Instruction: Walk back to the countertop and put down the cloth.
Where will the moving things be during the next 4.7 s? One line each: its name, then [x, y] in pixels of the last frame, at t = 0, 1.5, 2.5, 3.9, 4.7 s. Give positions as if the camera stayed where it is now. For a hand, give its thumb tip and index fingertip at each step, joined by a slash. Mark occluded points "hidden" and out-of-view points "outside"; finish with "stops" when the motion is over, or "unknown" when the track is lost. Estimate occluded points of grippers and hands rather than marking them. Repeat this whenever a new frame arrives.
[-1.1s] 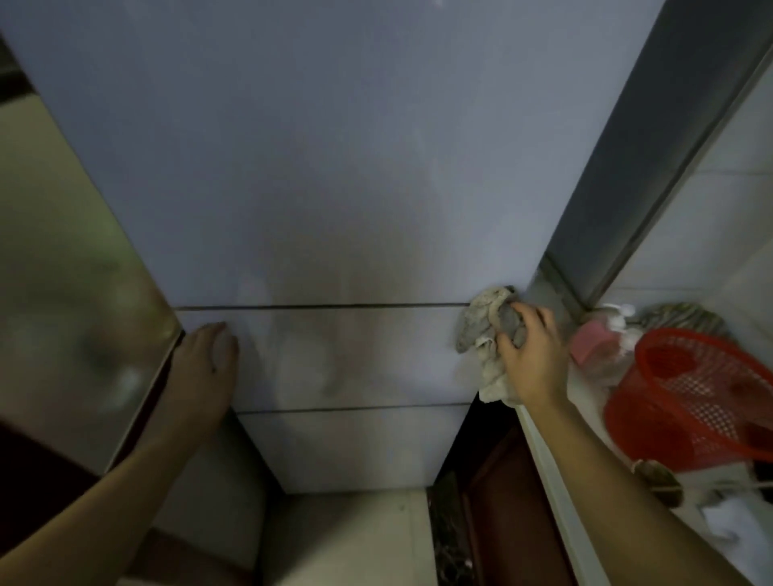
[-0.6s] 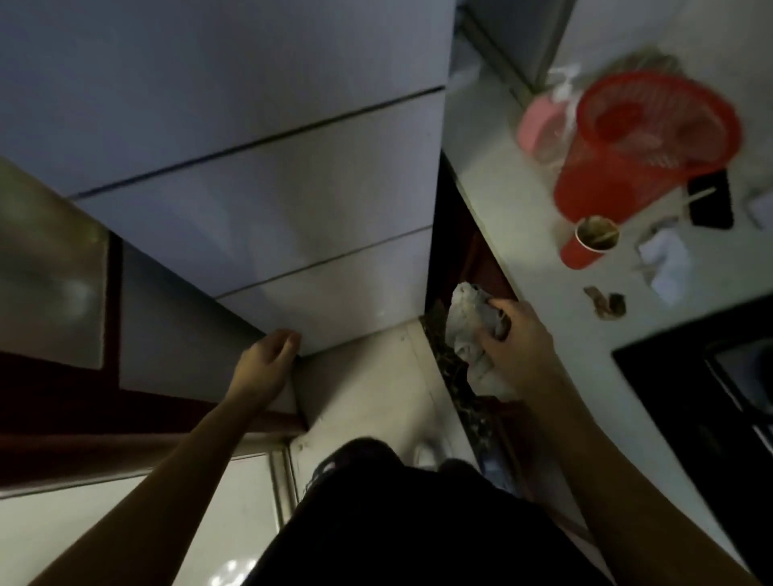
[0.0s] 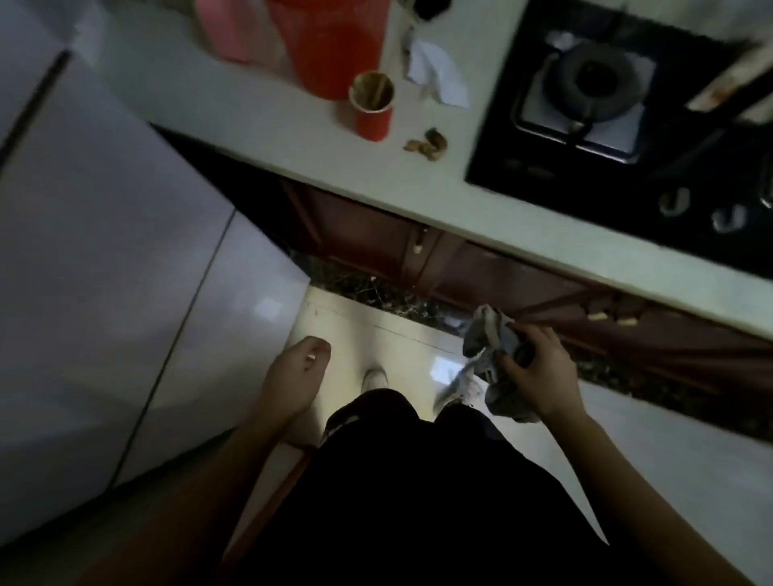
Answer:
gray cleaning cloth: [500, 360] outside outside outside outside
left hand: [327, 345]/[332, 352] outside outside outside outside
right hand: [499, 359]/[508, 333] outside outside outside outside

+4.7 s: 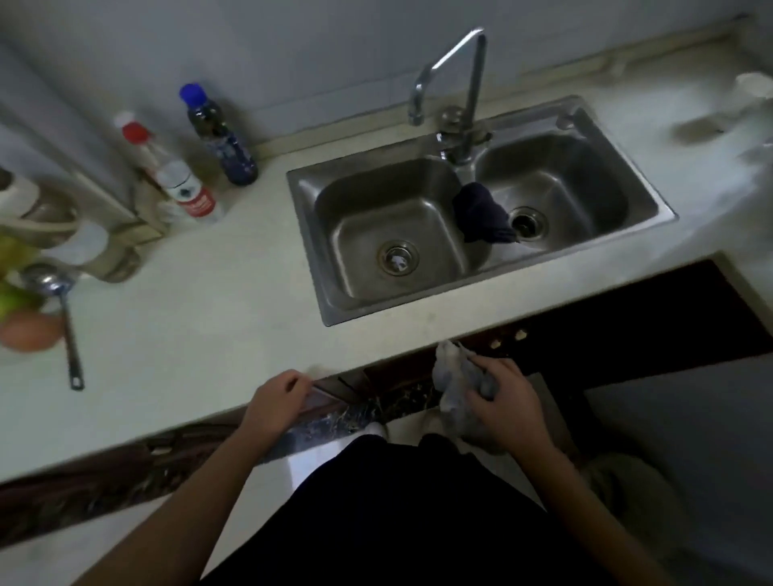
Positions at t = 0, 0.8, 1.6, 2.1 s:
gray cleaning cloth: [461, 389] [294, 297] [279, 298] [220, 276]
left hand: [306, 380]/[314, 392] [227, 380]/[241, 390] [206, 372]/[220, 382] [171, 354]/[189, 361]
right hand: [463, 382]/[465, 352] [287, 291]/[280, 269] [284, 296]/[281, 269] [235, 268]/[224, 251]

